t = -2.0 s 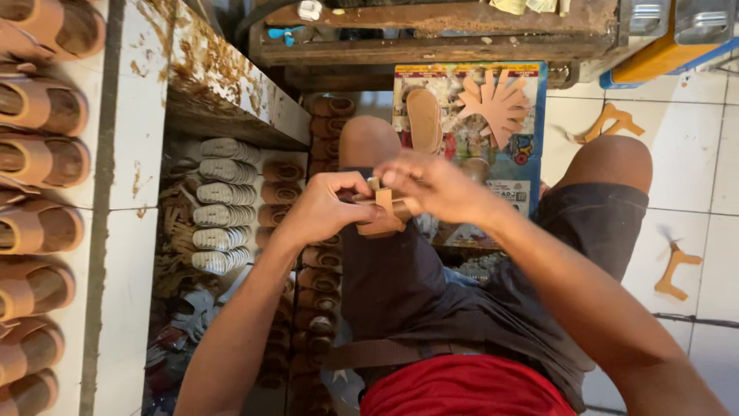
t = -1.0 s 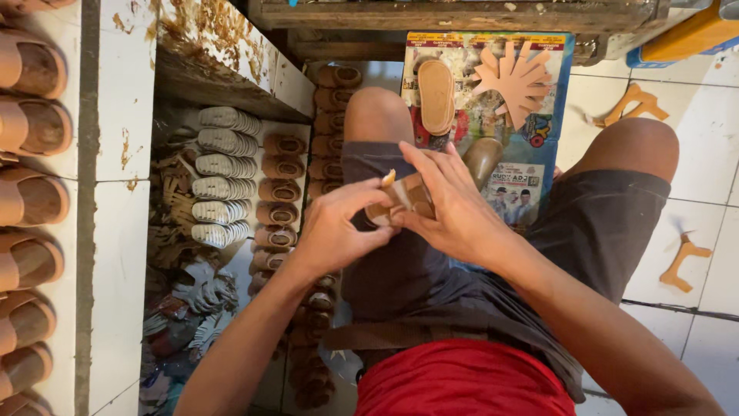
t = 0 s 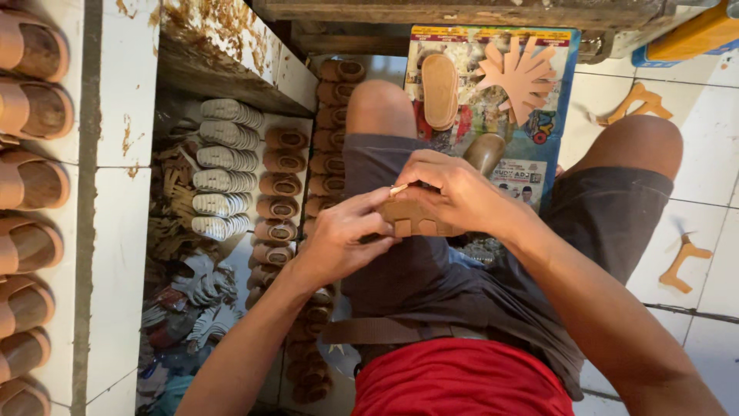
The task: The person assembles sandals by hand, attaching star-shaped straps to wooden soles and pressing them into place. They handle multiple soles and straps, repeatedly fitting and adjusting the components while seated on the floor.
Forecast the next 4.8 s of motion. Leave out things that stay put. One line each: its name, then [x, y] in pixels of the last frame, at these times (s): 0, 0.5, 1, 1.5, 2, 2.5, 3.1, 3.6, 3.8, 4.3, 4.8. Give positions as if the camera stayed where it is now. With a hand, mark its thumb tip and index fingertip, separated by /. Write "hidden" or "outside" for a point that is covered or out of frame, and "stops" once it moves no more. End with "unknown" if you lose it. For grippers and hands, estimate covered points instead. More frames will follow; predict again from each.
tan strapped sandal on a last: [418, 216] [450, 182] [485, 188] [481, 218] [438, 202] [433, 197] [416, 213] [476, 185] [526, 170] [529, 179] [474, 180]
left hand: [390, 242]/[383, 231] [395, 222]/[422, 219] [435, 219]/[481, 218] [443, 230]/[486, 233] [419, 221]/[416, 205] [407, 220]/[395, 209] [407, 234]/[390, 223] [459, 216]/[433, 205] [504, 232]/[478, 187] [512, 221]/[504, 158] [445, 149]/[494, 148]
right hand: [405, 198]/[399, 186] [440, 128]/[425, 128] [470, 139]/[451, 148] [487, 204]/[502, 180] [438, 196]/[430, 155] [422, 174]/[417, 164] [430, 224]/[415, 207] [521, 206]/[518, 155] [531, 211]/[507, 159] [524, 218]/[527, 170] [573, 224]/[578, 177]

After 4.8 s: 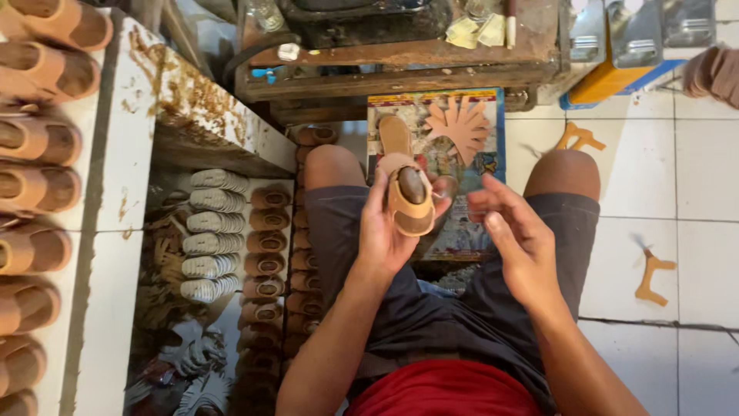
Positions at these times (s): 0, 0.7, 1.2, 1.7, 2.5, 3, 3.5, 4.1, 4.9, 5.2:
tan strapped sandal on a last: [408, 194] [419, 215] [449, 211] [437, 258] [429, 304] [434, 306] [433, 306] [145, 382] outside hidden
wooden shoe last: [445, 191] [445, 191] [445, 191] [445, 191] [445, 191] [445, 191] [445, 191] [445, 191] [445, 191] [428, 195]
left hand: [379, 171]/[419, 165] [391, 185]/[425, 182] [454, 248]/[448, 204] [433, 259]/[433, 229] [416, 291]/[425, 278] [427, 289]/[435, 284] [432, 291]/[434, 288] outside/[120, 353] outside [358, 103]/[342, 86]
right hand: [486, 217]/[485, 178] [447, 247]/[466, 202] [486, 229]/[454, 205] [447, 249]/[440, 222] [440, 285]/[428, 259] [441, 287]/[435, 277] [439, 287]/[437, 278] [424, 205]/[413, 204] [410, 192]/[410, 176] [400, 185]/[426, 140]

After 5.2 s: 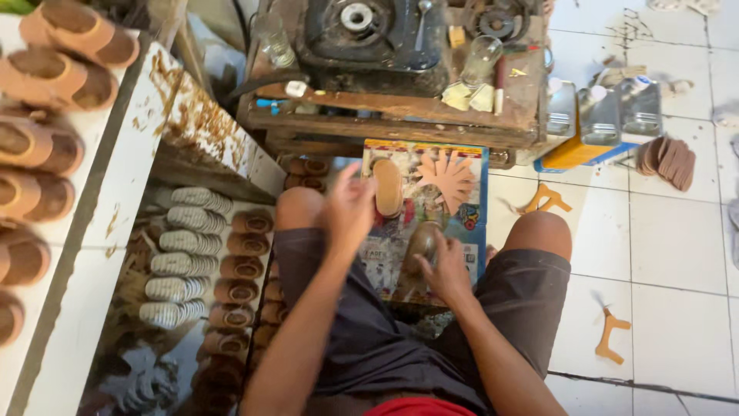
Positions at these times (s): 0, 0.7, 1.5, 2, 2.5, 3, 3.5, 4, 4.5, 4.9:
wooden shoe last: [419, 252] [424, 246] [455, 247] [454, 246] [455, 263] [387, 209] [455, 179] [460, 173] [464, 221] [480, 257]
tan oval insole: [387, 187] [381, 184] [390, 219] [421, 219] [438, 222] hidden hidden hidden [447, 175] [463, 203]
star-shaped tan strap piece: [446, 178] [446, 178] [446, 178] [446, 178] [446, 178] [441, 181] [459, 156] [560, 162] [523, 224] [542, 255]
left hand: [378, 172]/[364, 154] [401, 169]/[375, 161] [402, 201]/[407, 187] [490, 301]/[433, 212] [483, 327]/[448, 225] [412, 222]/[378, 183] [494, 148]/[458, 123] [500, 135]/[457, 120] [506, 281]/[462, 174] [531, 356]/[479, 224]
right hand: [403, 245]/[430, 207] [429, 229]/[419, 236] [465, 269]/[475, 230] [468, 297]/[503, 260] [475, 305]/[498, 280] [444, 205]/[452, 185] [457, 129]/[455, 126] [594, 132]/[601, 115] [493, 276]/[530, 247] [503, 315]/[545, 296]

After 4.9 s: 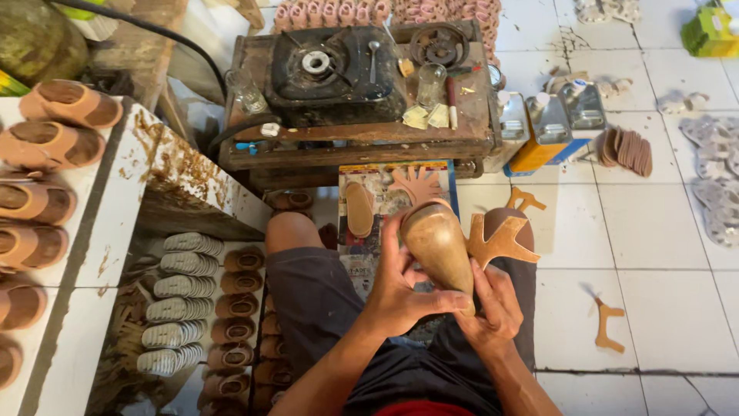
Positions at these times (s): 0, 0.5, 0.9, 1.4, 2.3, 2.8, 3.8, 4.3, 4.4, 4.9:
wooden shoe last: [439, 248] [396, 241] [423, 310] [430, 366] outside outside outside outside outside outside
star-shaped tan strap piece: [499, 243] [479, 239] [407, 275] [427, 329] [415, 378] [418, 384] [419, 388] [421, 390] [422, 390] [412, 399]
left hand: [458, 302]/[413, 211] [405, 255]/[381, 208] [427, 323]/[407, 245] [434, 397]/[423, 298] [409, 415]/[414, 364] [418, 406]/[411, 379] [419, 415]/[415, 382] [420, 413]/[417, 379] [418, 415]/[416, 381] outside/[403, 388]
right hand: [451, 286]/[477, 262] [483, 266]/[497, 242] [429, 294]/[431, 280] [436, 344]/[424, 312] [426, 411]/[406, 378] [430, 413]/[420, 373] outside/[418, 389] outside/[421, 389] outside/[421, 388] outside/[415, 370]

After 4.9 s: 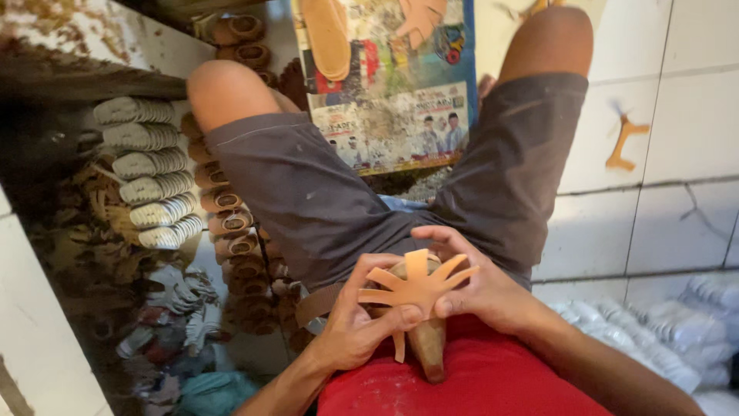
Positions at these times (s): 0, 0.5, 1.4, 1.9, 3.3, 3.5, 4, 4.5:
wooden shoe last: [426, 337] [421, 343] [414, 351] [402, 355] [474, 340] [460, 330] [447, 319] [479, 333]
tan oval insole: hidden [403, 270] [401, 287] [394, 294] hidden hidden hidden [487, 269]
star-shaped tan strap piece: [416, 290] [397, 301] [389, 317] [378, 321] [487, 300] [473, 272] [455, 265] [495, 306]
left hand: [412, 312]/[404, 267] [395, 323]/[380, 275] [386, 335]/[372, 283] [371, 345]/[358, 292] [435, 291]/[441, 294] [417, 273]/[426, 271] [410, 266]/[419, 268] [448, 293]/[454, 297]
right hand: [437, 312]/[417, 242] [436, 304]/[430, 299] [433, 308]/[424, 309] [420, 314]/[419, 312] [514, 311]/[480, 268] [489, 285]/[470, 240] [475, 281]/[457, 246] [529, 304]/[495, 270]

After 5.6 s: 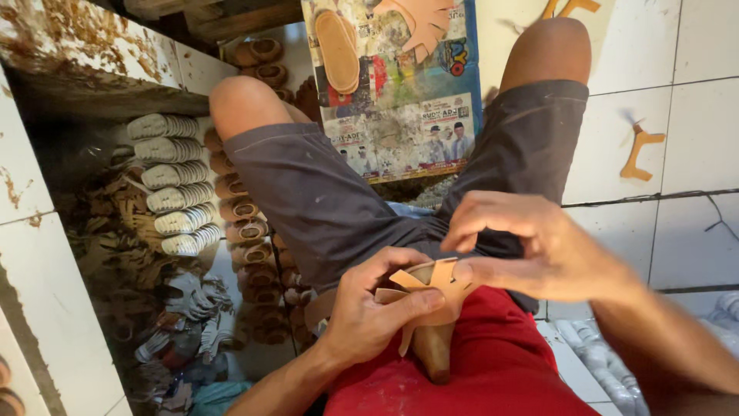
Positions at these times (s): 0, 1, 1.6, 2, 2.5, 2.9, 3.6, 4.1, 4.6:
wooden shoe last: [432, 335] [429, 335] [429, 334] [430, 337] [415, 325] [409, 326] [417, 339] [421, 327] [434, 340]
tan oval insole: hidden hidden hidden hidden [410, 266] [393, 268] hidden hidden hidden
star-shaped tan strap piece: [434, 294] [435, 299] [440, 302] [443, 341] [405, 294] [395, 299] [409, 320] [414, 296] [440, 330]
left hand: [434, 299]/[428, 269] [431, 312]/[425, 271] [437, 323]/[428, 277] [439, 363]/[429, 317] [400, 300]/[393, 260] [380, 303]/[374, 267] [406, 341]/[400, 293] [411, 305]/[408, 267] [437, 355]/[435, 307]
right hand: [459, 274]/[452, 250] [456, 269]/[445, 247] [474, 287]/[451, 275] [467, 339]/[454, 316] [462, 274]/[421, 242] [427, 270]/[418, 264] [426, 296]/[354, 247] [443, 258]/[443, 259] [456, 299]/[379, 251]

